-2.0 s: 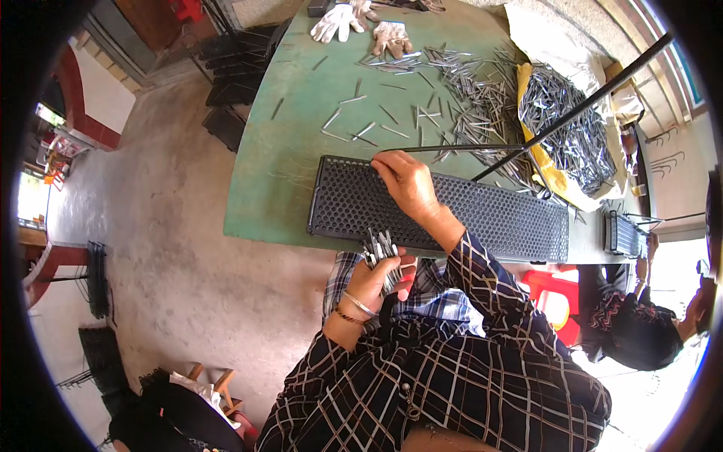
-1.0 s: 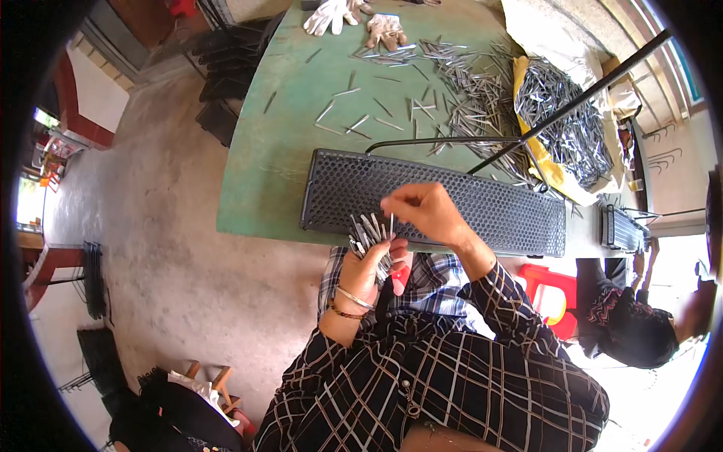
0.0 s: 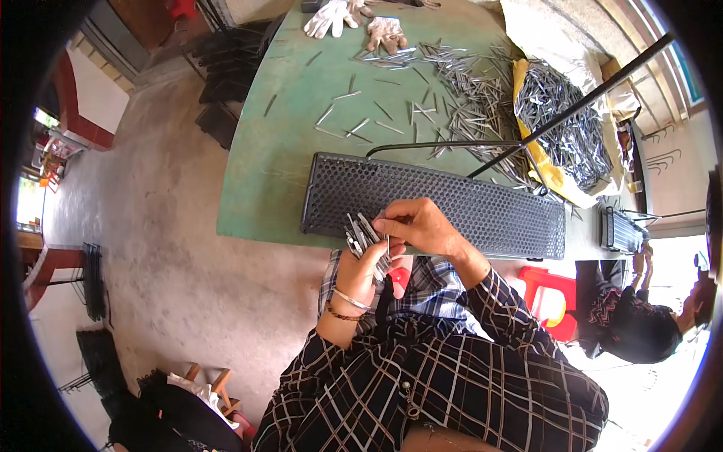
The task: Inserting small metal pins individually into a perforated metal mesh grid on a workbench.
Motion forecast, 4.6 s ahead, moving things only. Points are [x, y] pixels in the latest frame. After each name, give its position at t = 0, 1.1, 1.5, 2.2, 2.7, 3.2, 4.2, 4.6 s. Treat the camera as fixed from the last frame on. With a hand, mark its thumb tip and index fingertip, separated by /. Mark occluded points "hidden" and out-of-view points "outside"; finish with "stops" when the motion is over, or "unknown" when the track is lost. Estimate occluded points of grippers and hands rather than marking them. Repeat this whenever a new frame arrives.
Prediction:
bundle of small metal pins: [365, 240] [372, 245] [384, 249] [385, 255] [384, 252] [378, 247] [390, 257] [379, 248]
left hand: [383, 242]/[387, 231] [391, 248]/[393, 240] [401, 254]/[403, 246] [400, 258]/[404, 250] [399, 258]/[403, 248] [396, 252]/[401, 243] [405, 258]/[407, 249] [399, 248]/[404, 242]
right hand: [380, 226]/[382, 224] [392, 204]/[391, 193] [402, 177]/[403, 164] [393, 166]/[394, 153] [394, 167]/[396, 155] [393, 212]/[397, 206] [398, 170]/[400, 157] [399, 232]/[399, 225]

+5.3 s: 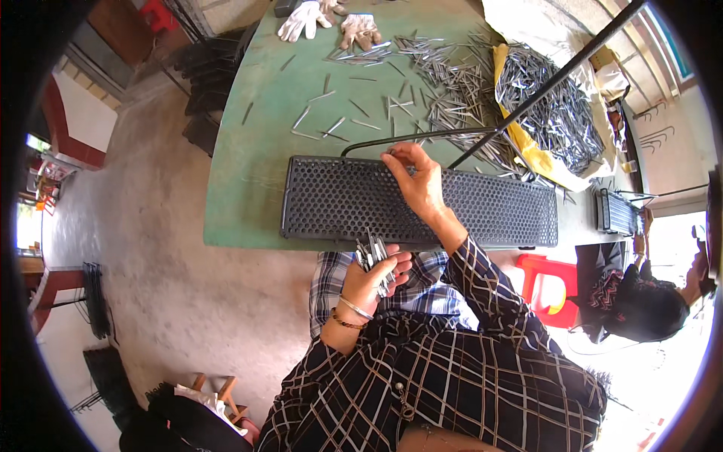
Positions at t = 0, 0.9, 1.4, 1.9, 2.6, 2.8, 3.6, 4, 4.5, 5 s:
right hand: [388, 160]/[394, 151] [387, 169]/[386, 158] [382, 236]/[381, 235] [406, 189]/[404, 185] [405, 161]/[407, 155] [403, 164]/[406, 157] [406, 171]/[407, 160] [389, 236]/[387, 233] [404, 219]/[399, 217] [403, 222]/[400, 219]

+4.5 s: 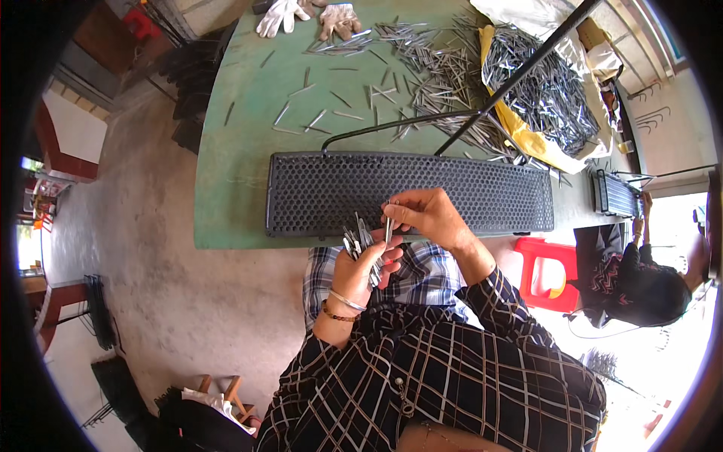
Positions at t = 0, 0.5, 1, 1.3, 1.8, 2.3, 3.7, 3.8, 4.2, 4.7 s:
bundle of small metal pins: [360, 244] [364, 244] [366, 237] [372, 246] [373, 250] [375, 252] [371, 250] [371, 248] [373, 241] [380, 250]
left hand: [381, 243]/[387, 233] [384, 241]/[390, 235] [384, 238]/[386, 236] [391, 246]/[394, 246] [391, 249]/[395, 247] [392, 251]/[395, 248] [387, 246]/[392, 242] [388, 244]/[393, 241] [391, 241]/[395, 232] [398, 247]/[403, 241]
right hand: [390, 210]/[386, 209] [390, 213]/[387, 210] [412, 176]/[408, 167] [402, 150]/[401, 140] [402, 153]/[401, 145] [399, 158]/[398, 147] [408, 162]/[410, 150] [411, 163]/[413, 152] [392, 222]/[392, 220] [426, 154]/[426, 143]

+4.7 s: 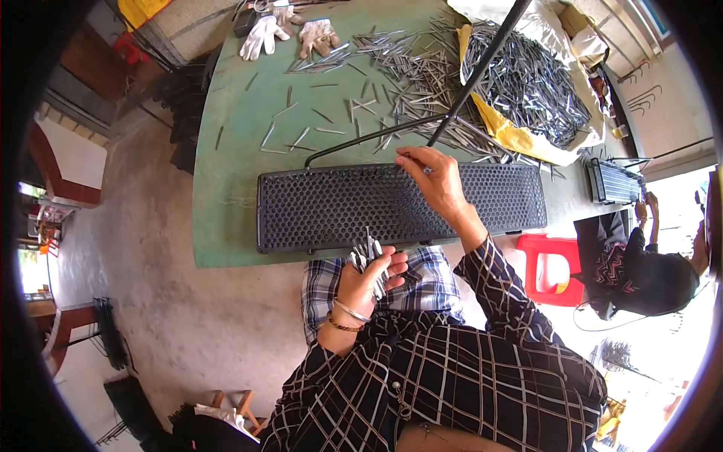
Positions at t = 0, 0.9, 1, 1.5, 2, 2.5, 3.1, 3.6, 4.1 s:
bundle of small metal pins: [367, 260] [371, 263] [371, 263] [371, 263] [374, 257] [373, 257] [379, 256] [394, 253] [389, 252]
small metal pin: hidden hidden hidden hidden hidden hidden hidden [418, 254] [429, 202]
left hand: [385, 257]/[390, 250] [388, 259]/[394, 254] [388, 259]/[395, 254] [389, 261]/[395, 254] [389, 257]/[399, 247] [393, 254]/[401, 247] [399, 254]/[400, 243] [413, 253]/[414, 244] [407, 248]/[411, 242]
right hand: [404, 163]/[404, 152] [400, 169]/[400, 159] [400, 169]/[400, 160] [399, 170]/[395, 160] [385, 243]/[384, 232] [390, 240]/[386, 239] [403, 235]/[396, 237] [423, 236]/[417, 237] [439, 188]/[434, 186]

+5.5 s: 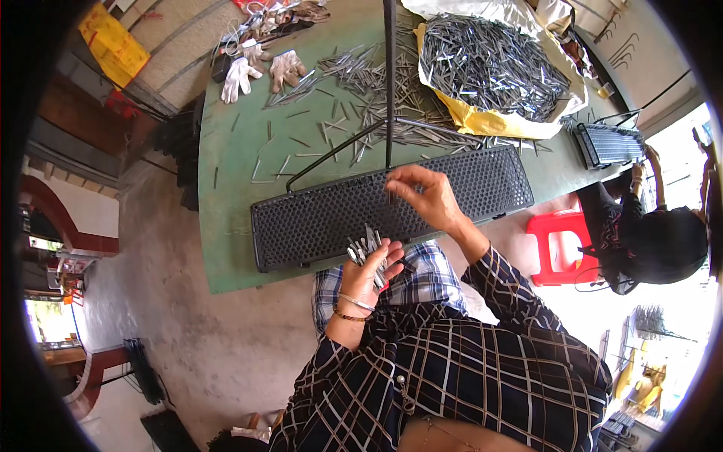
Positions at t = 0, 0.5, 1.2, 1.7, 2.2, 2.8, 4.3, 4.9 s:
left hand: [383, 248]/[387, 241] [392, 258]/[396, 251] [393, 259]/[398, 253] [372, 238]/[381, 233] [383, 248]/[390, 243] [391, 256]/[399, 248] stops
right hand: [392, 189]/[391, 181] [386, 170]/[385, 162] [387, 166]/[387, 160] [379, 216]/[375, 212] [389, 164]/[388, 158] [385, 169]/[385, 164] [389, 178]/[387, 169] [384, 179]/[383, 170]

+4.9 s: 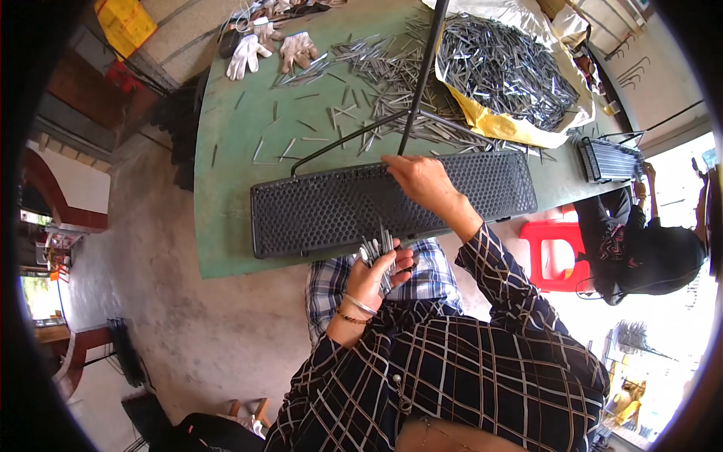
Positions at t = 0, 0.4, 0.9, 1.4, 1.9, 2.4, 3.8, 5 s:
bundle of small metal pins: [377, 254] [383, 250] [385, 250] [383, 253] [378, 249] [373, 244] [370, 244] [373, 239]
right hand: [393, 172]/[392, 163] [387, 222]/[387, 225] [417, 155]/[416, 150] [408, 158]/[409, 155] [409, 152]/[410, 157] [400, 190]/[395, 201] [387, 227]/[391, 235] [395, 255]/[400, 262]

